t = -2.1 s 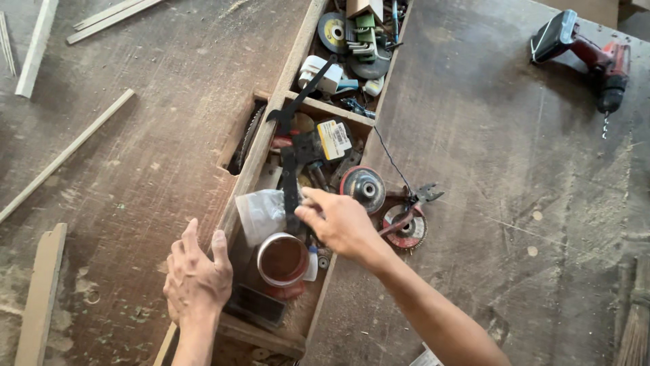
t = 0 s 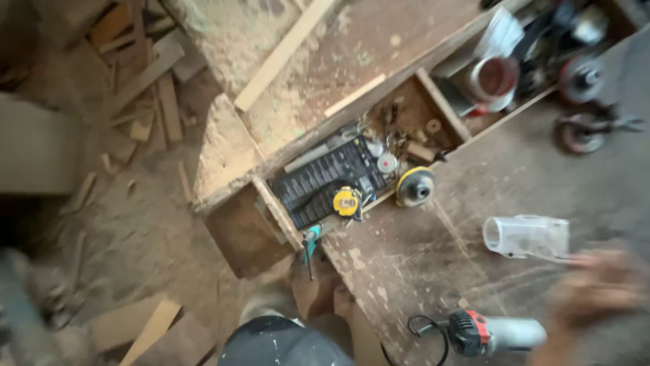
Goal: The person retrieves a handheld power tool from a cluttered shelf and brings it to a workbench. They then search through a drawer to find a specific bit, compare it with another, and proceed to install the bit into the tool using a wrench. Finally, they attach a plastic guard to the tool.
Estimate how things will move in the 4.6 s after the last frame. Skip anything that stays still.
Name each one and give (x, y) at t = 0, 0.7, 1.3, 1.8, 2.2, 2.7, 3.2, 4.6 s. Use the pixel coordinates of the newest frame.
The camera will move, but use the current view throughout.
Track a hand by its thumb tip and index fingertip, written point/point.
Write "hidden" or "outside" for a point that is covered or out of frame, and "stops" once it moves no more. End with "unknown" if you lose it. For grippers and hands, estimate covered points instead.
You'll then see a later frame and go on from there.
yellow and black tape measure: (346, 201) (374, 243) (368, 343) (416, 322) (406, 304) (394, 277) (341, 192) (315, 175)
flat black bit case: (323, 183) (325, 180) (360, 170) (413, 129) stops
dark worn router bit: hidden hidden hidden hidden hidden (304, 159) hidden (286, 215)
left hand: (204, 298)/(199, 298) (274, 184)/(277, 150) (348, 166)/(352, 147) (370, 131)/(368, 123) (367, 190)/(369, 182) (301, 163)/(305, 162) (237, 148)/(240, 147) (266, 218)/(276, 192)
right hand: (580, 256)/(616, 246) (364, 245)/(384, 236) (375, 350)/(383, 335) (425, 330)/(426, 310) (410, 311)/(418, 290) (397, 279)/(403, 263) (330, 195)/(347, 179) (303, 228)/(299, 221)

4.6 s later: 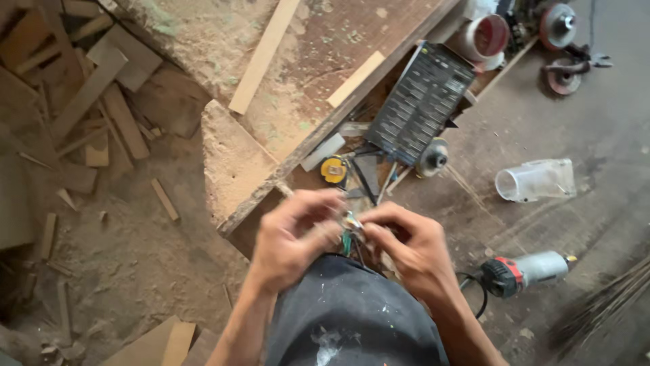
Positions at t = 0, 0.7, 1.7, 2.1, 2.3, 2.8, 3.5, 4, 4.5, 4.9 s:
dark worn router bit: (350, 221) (462, 325) (457, 315) (452, 301) (453, 296) (463, 294) (607, 231) (571, 115) (546, 104) (546, 107)
small clear plastic bag: outside outside outside outside outside outside outside outside (477, 24) (464, 25)
left hand: (336, 229)/(335, 201) (472, 345)/(482, 322) (481, 345)/(469, 319) (482, 328)/(450, 305) (481, 317)/(450, 299) (464, 307)/(445, 254) (462, 226)/(466, 232) (535, 22)/(539, 7) (498, 8)/outside outside
right hand: (368, 229)/(360, 222) (479, 326)/(479, 314) (465, 311)/(455, 302) (462, 312)/(448, 303) (465, 309)/(452, 302) (484, 307)/(473, 298) (594, 240)/(594, 236) (565, 120)/(569, 115) (542, 106)/(549, 101) (540, 109)/(549, 105)

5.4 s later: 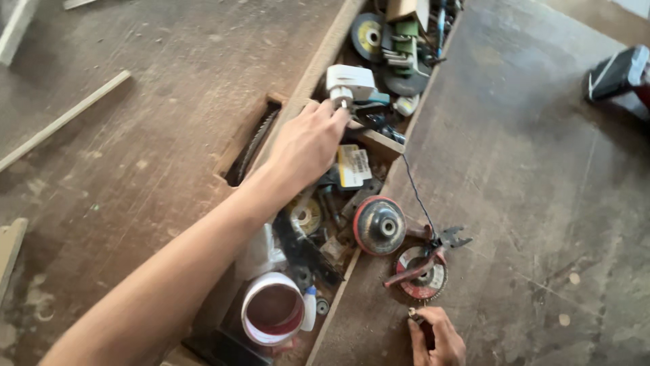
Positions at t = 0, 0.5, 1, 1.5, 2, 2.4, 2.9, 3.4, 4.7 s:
dark worn router bit: (415, 315) (408, 319) (406, 320) (413, 315) (413, 310) (415, 310) (416, 310) (412, 311) (423, 301)
flat black open-end spanner: (345, 114) (339, 226) stops
white plug adapter: (349, 84) (361, 85) (388, 31) (361, 65) stops
black holder with yellow-white label: (348, 167) (348, 167) (348, 167) (348, 167) (304, 243) (355, 299) stops
small red and white packet: (298, 158) (298, 158) (298, 158) (298, 158) (298, 158) (310, 176) (333, 207) stops
steel try square with black handle: (232, 361) (232, 361) (232, 361) (232, 361) (232, 361) (232, 361) (232, 361) (232, 361) (278, 326)
left hand: (333, 133)/(341, 120) (353, 105)/(355, 69) (378, 50)/(364, 26) (344, 201)/(351, 151) (281, 265)/(291, 241) (317, 197)/(299, 168) (294, 238)/(289, 185) (237, 246)/(225, 228) (369, 294)/(350, 248)

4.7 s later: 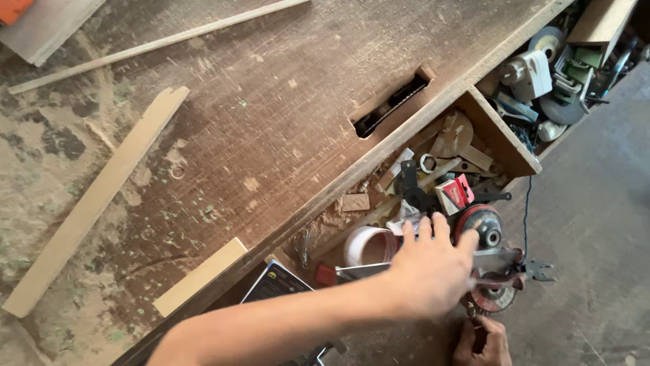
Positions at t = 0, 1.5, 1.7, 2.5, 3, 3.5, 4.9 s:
dark worn router bit: (473, 314) (472, 314) (476, 318) outside hidden hidden hidden
steel try square with black handle: (371, 270) (398, 258) stops
left hand: (468, 281)/(463, 235) (380, 175)/(377, 172) (425, 228)/(414, 217) unknown

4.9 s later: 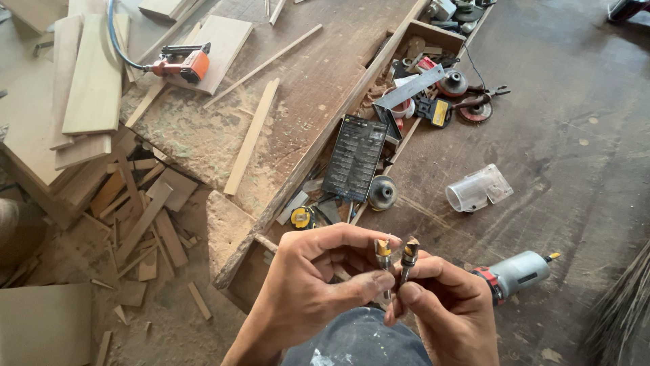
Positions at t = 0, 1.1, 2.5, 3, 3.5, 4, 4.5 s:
dark worn router bit: (409, 257) (406, 268) (402, 269) (400, 271) (404, 270) (402, 269) (395, 265)
yellow router bit: (384, 258) (379, 264) (372, 262) stops
left hand: (381, 280)/(393, 245) (377, 285)/(390, 247) (371, 284)/(384, 247) (371, 286)/(384, 249) (370, 288)/(377, 252) (372, 286)/(374, 255) (370, 289)/(365, 258)
right hand: (407, 286)/(397, 275) (397, 299)/(398, 286) (384, 300)/(396, 289) (384, 300)/(396, 289) (385, 300)/(395, 289) (386, 295)/(396, 286) (380, 292)/(391, 285)

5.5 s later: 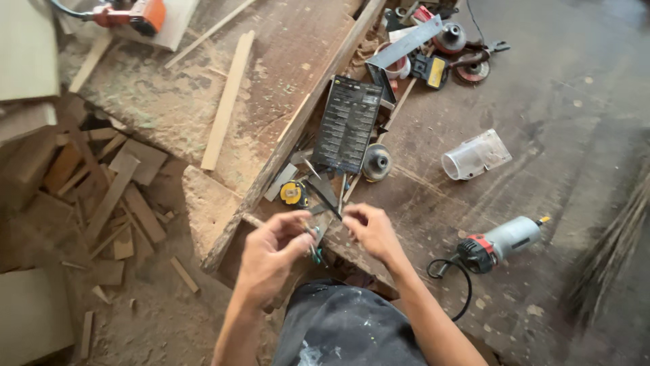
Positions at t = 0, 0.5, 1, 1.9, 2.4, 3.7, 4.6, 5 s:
dark worn router bit: (343, 211) (288, 157) hidden hidden hidden hidden hidden hidden
yellow router bit: (310, 232) (356, 247) (233, 249) (276, 210) hidden hidden hidden hidden
grey and red trim router: (499, 244) (499, 244) (499, 244) (499, 244) (513, 237) (450, 233) stops
small steel wrench: hidden hidden (296, 162) (394, 181) (547, 286) (496, 228) hidden hidden
left hand: (308, 240)/(309, 218) (354, 249)/(356, 239) (234, 252)/(239, 239) (277, 215)/(288, 196) (523, 264)/(507, 223) (455, 250)/(464, 214) stops
right hand: (348, 222)/(344, 217) (360, 274)/(362, 265) (303, 166)/(304, 168) (429, 164)/(430, 156) (540, 278)/(535, 285) (504, 235)/(503, 237) (492, 216)/(490, 211) (460, 202)/(461, 195)

